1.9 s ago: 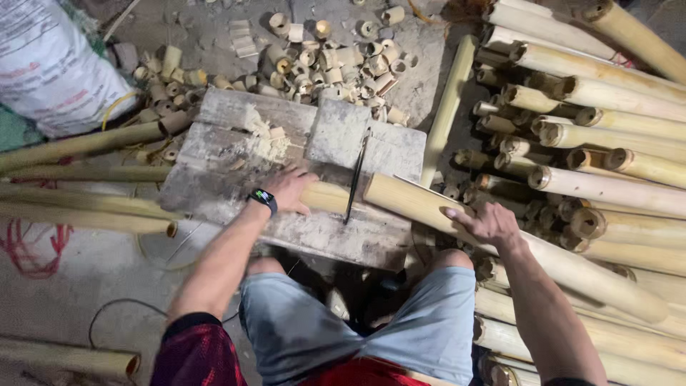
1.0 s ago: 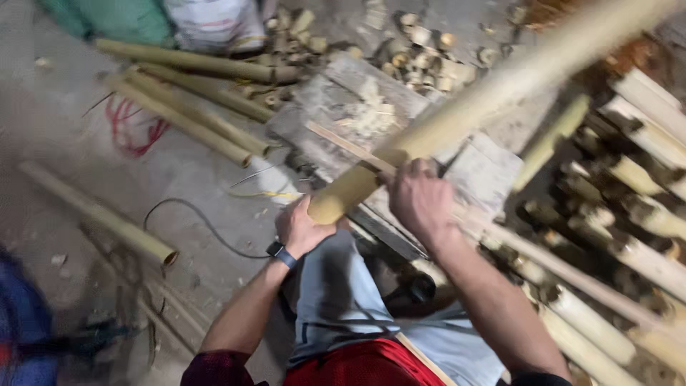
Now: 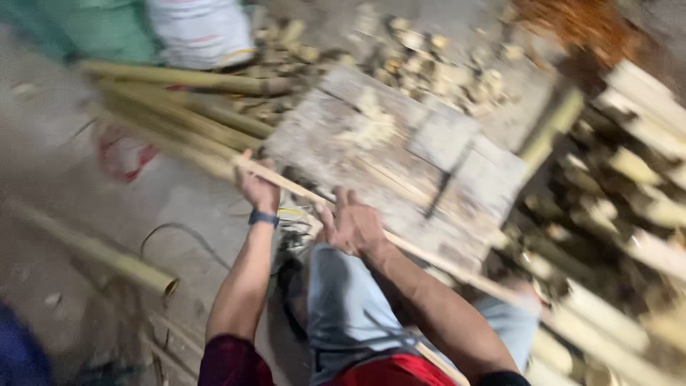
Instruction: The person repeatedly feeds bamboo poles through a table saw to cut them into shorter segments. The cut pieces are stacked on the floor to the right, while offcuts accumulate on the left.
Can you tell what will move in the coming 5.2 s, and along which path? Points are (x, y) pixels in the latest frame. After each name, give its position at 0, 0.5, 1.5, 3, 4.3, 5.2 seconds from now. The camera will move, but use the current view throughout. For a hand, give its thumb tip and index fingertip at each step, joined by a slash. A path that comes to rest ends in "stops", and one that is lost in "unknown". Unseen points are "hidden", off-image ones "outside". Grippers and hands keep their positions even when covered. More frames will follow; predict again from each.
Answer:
bamboo pole: (177, 134) hidden hidden (207, 120) stops
thin bamboo measuring stick: (397, 241) (571, 308) outside (565, 313) (589, 293) hidden
pale bamboo pole: hidden hidden outside (580, 330) (591, 296) (596, 295)
left hand: (277, 160)/(252, 148) (491, 296)/(504, 288) (543, 374)/(562, 342) (489, 291)/(519, 261) (488, 263)/(499, 226) (490, 270)/(502, 231)
right hand: (321, 209)/(340, 194) (509, 277)/(525, 262) outside (533, 325)/(556, 299) (537, 301)/(555, 275) (543, 298)/(552, 263)

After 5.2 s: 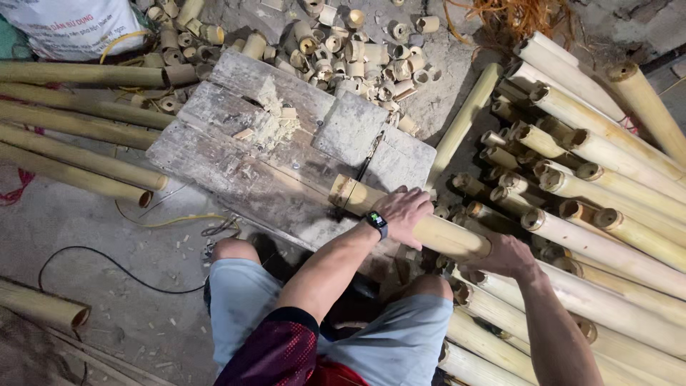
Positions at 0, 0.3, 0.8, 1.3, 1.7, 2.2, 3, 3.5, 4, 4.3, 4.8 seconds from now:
thin bamboo measuring stick: hidden hidden (508, 285) (476, 289) (450, 280) (451, 307) (483, 310) (479, 299) (474, 288) (484, 265) (488, 248)
pale bamboo pole: (509, 261) (499, 258) (508, 295) (469, 301) (480, 311) (489, 319) (487, 318) (664, 286) (456, 263) (460, 265) (470, 257)
left hand: (414, 248)/(423, 208) (420, 249)/(420, 201) (340, 182)/(329, 167) (354, 190)/(337, 160) (363, 225)/(358, 208) (363, 226)/(357, 220) (368, 231)/(358, 227) (448, 235)/(440, 196) (403, 199)/(405, 191) (414, 207)/(402, 202) (338, 204)/(337, 167)
right hand: (462, 270)/(472, 232) (459, 260)/(469, 226) (457, 281)/(471, 263) (463, 282)/(468, 276) (456, 282)/(460, 266) (487, 327)/(485, 341) (509, 318)/(495, 309) outside (453, 294)/(466, 236) (424, 261)/(452, 226) (436, 258)/(445, 225)

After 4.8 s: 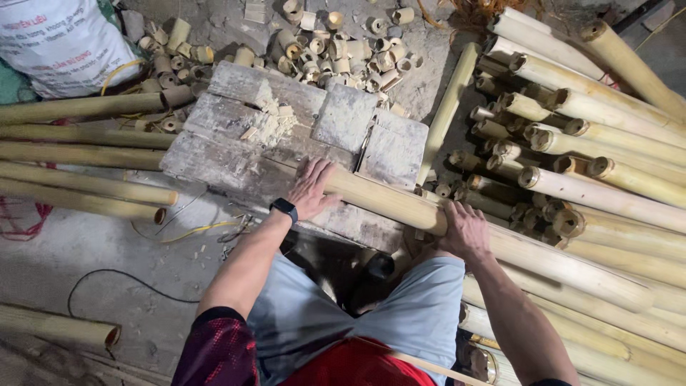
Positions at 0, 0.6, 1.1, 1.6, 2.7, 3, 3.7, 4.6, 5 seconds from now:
thin bamboo measuring stick: (488, 220) (487, 217) (489, 214) (485, 210) (503, 201) (504, 205) (498, 240) (292, 224) (290, 253)
pale bamboo pole: (472, 231) (468, 219) (471, 215) (473, 210) (493, 202) (495, 208) (495, 246) (124, 198) (149, 226)
short bamboo offcut: hidden hidden hidden hidden hidden (336, 176) (317, 130) hidden hidden
left hand: (339, 196)/(333, 161) (338, 180)/(335, 158) (339, 168)/(335, 160) (343, 164)/(338, 162) (342, 147)/(335, 155) (343, 163)/(336, 163) (320, 151)/(304, 109) (250, 217)/(245, 212) (239, 236)/(243, 236)
right hand: (440, 237)/(444, 204) (443, 234)/(446, 201) (440, 232)/(455, 196) (446, 228)/(459, 197) (444, 222)/(463, 191) (440, 225)/(463, 199) (450, 225)/(465, 222) (268, 252)/(286, 231) (262, 250)/(271, 247)

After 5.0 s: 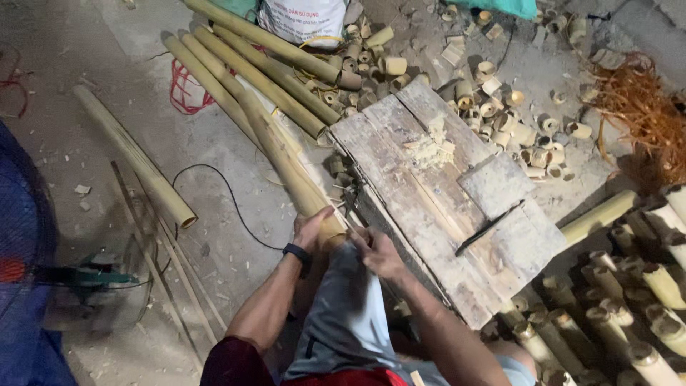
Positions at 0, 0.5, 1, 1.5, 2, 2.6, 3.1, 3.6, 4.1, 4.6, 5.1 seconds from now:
thin bamboo measuring stick: (370, 252) (366, 227) (528, 320) outside outside outside outside (616, 371) (583, 359) (577, 348) (577, 348)
pale bamboo pole: (287, 161) (249, 85) hidden hidden hidden hidden hidden (287, 47) stops
long greenish bamboo pole: hidden hidden hidden outside outside (502, 293) (470, 310) (445, 240) (450, 231) (450, 230) (446, 225)
left hand: (331, 210)/(330, 212) (328, 156)/(312, 142) (479, 261)/(480, 254) outside/(517, 377) outside (408, 218)/(402, 191) (396, 264)/(441, 241) (397, 219)/(422, 192) (413, 209)/(433, 186) (437, 182)/(421, 178) (442, 192)/(430, 185)
right hand: (352, 235)/(355, 237) (363, 226)/(361, 229) (506, 288)/(512, 279) outside outside outside outside/(548, 377) (523, 336)/(555, 326) (513, 329)/(542, 318) (511, 323)/(541, 314) (508, 325)/(537, 315)

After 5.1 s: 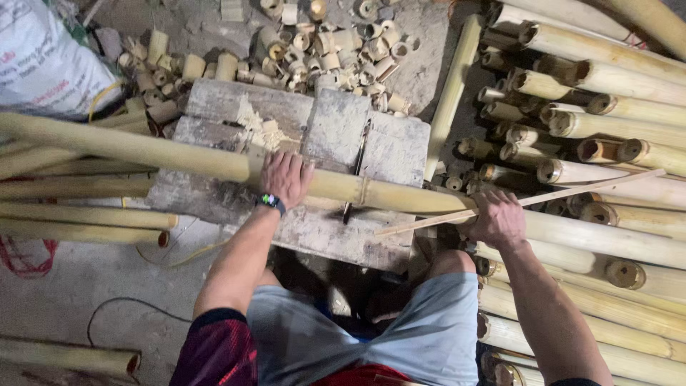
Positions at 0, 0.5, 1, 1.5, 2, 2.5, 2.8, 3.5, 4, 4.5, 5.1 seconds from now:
thin bamboo measuring stick: (522, 203) (518, 202) (522, 204) (530, 196) (604, 265) (633, 243) (527, 287) (362, 251) (382, 258) (381, 259) (492, 245)
long greenish bamboo pole: (343, 188) (339, 185) (342, 184) (347, 174) (186, 150) (248, 169) (290, 234) (343, 249) (344, 254) (344, 253) (483, 264)
pale bamboo pole section: hidden hidden hidden hidden (585, 264) (627, 296) (627, 296) (627, 296) (627, 296) (627, 296) hidden
left hand: (312, 166)/(301, 166) (318, 165)/(306, 159) (331, 167)/(320, 164) (330, 133)/(321, 148) (242, 145)/(218, 158) (306, 193)/(276, 176) (271, 223)/(287, 202) (214, 217)/(221, 208) (210, 224)/(215, 213) (217, 221)/(218, 212) (339, 212)/(300, 197)
right hand: (458, 226)/(476, 198) (458, 222)/(474, 204) (455, 227)/(478, 201) (465, 207)/(483, 190) (558, 270)/(569, 256) (614, 233)/(617, 219) (454, 253)/(454, 238) (368, 263)/(364, 247) (412, 273)/(411, 260) (416, 272)/(413, 256) (423, 257)/(437, 220)

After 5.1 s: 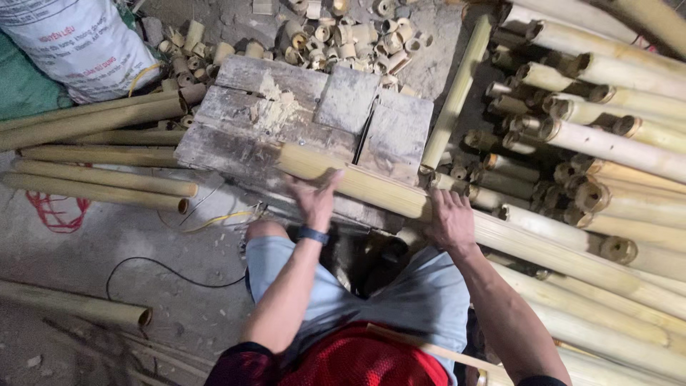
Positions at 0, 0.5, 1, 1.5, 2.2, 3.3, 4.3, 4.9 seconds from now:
thin bamboo measuring stick: (488, 214) (506, 194) (503, 183) (502, 175) (509, 168) (513, 183) (454, 155) (343, 191)
long greenish bamboo pole: (477, 227) (493, 204) (484, 192) (490, 189) (499, 182) (507, 194) (497, 159) (174, 173)
short bamboo offcut: hidden hidden hidden hidden hidden (338, 158) (254, 53) hidden
left hand: (344, 174)/(310, 160) (341, 176)/(333, 147) (342, 163)/(332, 141) (344, 138)/(335, 138) (346, 121)/(342, 132) (350, 141)/(342, 146) (338, 242)/(339, 204) (248, 249)/(244, 241)
right hand: (422, 227)/(436, 190) (443, 209)/(446, 175) (447, 199)/(445, 168) (444, 191)/(451, 162) (437, 191)/(455, 157) (437, 192)/(472, 182) (397, 212)/(417, 169) (244, 213)/(268, 205)

